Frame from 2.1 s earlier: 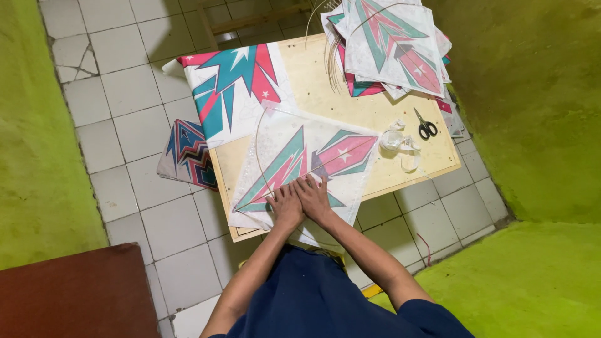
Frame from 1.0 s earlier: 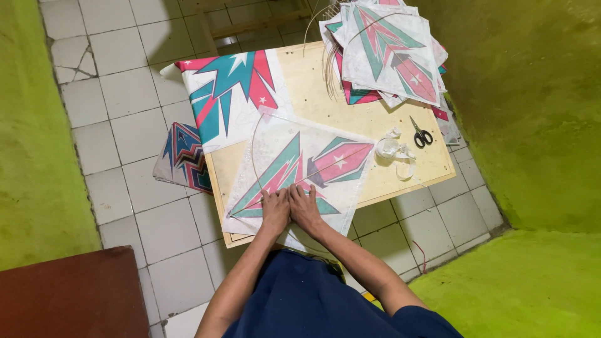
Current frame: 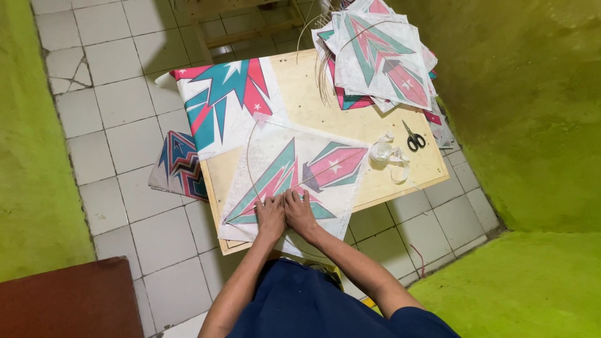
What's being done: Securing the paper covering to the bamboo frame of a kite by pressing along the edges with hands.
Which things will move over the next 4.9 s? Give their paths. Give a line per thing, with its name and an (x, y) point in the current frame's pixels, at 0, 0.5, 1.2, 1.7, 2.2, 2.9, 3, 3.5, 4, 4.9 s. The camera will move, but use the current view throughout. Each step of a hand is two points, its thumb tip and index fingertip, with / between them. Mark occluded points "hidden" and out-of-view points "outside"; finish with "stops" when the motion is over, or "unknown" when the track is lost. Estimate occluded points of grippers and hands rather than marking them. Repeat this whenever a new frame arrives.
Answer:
white paper kite with teal and pink pattern: (291, 185) (293, 184) (297, 185) stops
left hand: (281, 214)/(280, 205) (283, 213)/(283, 197) (303, 221)/(283, 194) (321, 217)/(294, 190) (315, 207)/(296, 191) (319, 203)/(306, 185) (318, 202)/(306, 185) (313, 203)/(306, 185) (313, 206)/(304, 184) (323, 205)/(303, 184)
right hand: (286, 205)/(283, 192) (285, 202)/(284, 193) (299, 206)/(289, 197) (320, 194)/(313, 178) (321, 196)/(312, 175) (317, 196)/(313, 178) (316, 197)/(311, 179) (318, 197)/(313, 180) (319, 195)/(315, 179) (315, 199)/(315, 181)

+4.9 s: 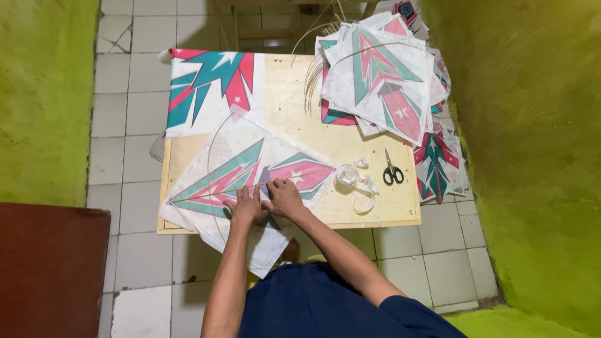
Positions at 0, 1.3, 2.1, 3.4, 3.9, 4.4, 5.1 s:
white paper kite with teal and pink pattern: (250, 187) (249, 187) (248, 186) (240, 183) (241, 184) (230, 185) (229, 186)
left hand: (268, 211)/(257, 185) (276, 211)/(269, 183) (278, 205)/(273, 179) (279, 200)/(261, 183) (287, 204)/(274, 184) (276, 195)/(263, 184) (279, 200)/(267, 186)
right hand: (262, 203)/(269, 185) (280, 194)/(277, 176) (286, 192)/(280, 178) (294, 196)/(292, 184) (293, 196)/(292, 185) (284, 202)/(282, 189) (280, 202)/(279, 190)

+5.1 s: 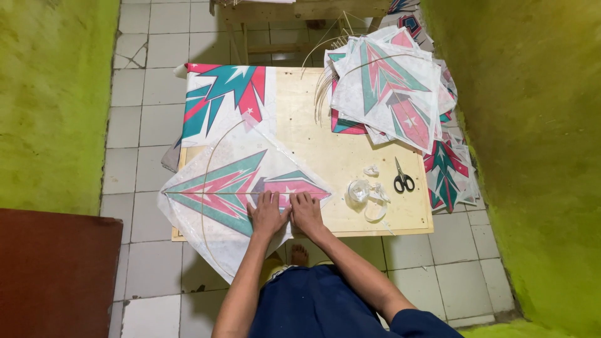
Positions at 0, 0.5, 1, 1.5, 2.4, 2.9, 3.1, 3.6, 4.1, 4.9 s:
left hand: (290, 207)/(279, 193) (292, 211)/(284, 196) (296, 212)/(284, 194) (298, 214)/(284, 195) (283, 209)/(282, 194) (278, 204)/(280, 196) (277, 204)/(281, 197) (281, 204)/(281, 197) (280, 209)/(282, 196) (305, 213)/(305, 195)
right hand: (291, 209)/(290, 197) (292, 211)/(290, 194) (296, 213)/(290, 196) (295, 214)/(290, 194) (286, 210)/(289, 199) (284, 209)/(286, 196) (283, 208)/(284, 195) (290, 211)/(289, 197) (309, 211)/(308, 193) (307, 212)/(308, 194)

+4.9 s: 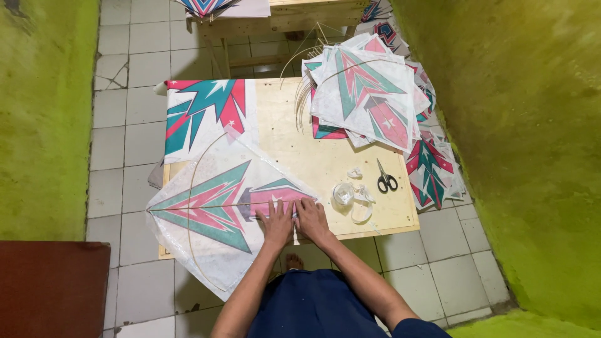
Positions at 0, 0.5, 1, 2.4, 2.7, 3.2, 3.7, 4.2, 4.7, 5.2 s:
left hand: (294, 219)/(292, 202) (293, 213)/(291, 203) (296, 208)/(292, 207) (292, 209)/(294, 206) (292, 214)/(292, 203) (297, 216)/(294, 202) (300, 222)/(294, 201) (300, 224)/(296, 201) (274, 216)/(267, 203) (213, 217)/(202, 208)

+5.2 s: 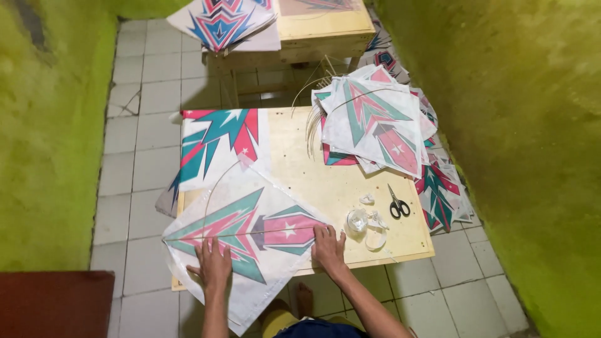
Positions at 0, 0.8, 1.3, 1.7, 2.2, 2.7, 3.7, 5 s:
white paper kite with teal and pink pattern: (245, 234) (242, 235) (265, 223) (276, 218) (279, 217) (281, 217) stops
left hand: (226, 247)/(216, 237) (215, 239)/(212, 235) (246, 236)/(243, 233) (257, 264)/(247, 242) (238, 270)/(225, 249) (240, 264)/(233, 243) (237, 266)/(237, 237) (238, 268)/(238, 240)
right hand: (317, 244)/(315, 230) (306, 254)/(308, 238) (309, 271)/(311, 255) (278, 269)/(280, 253) (243, 260)/(238, 240) (240, 255)/(236, 239) (236, 251)/(239, 242) (240, 246)/(242, 241)

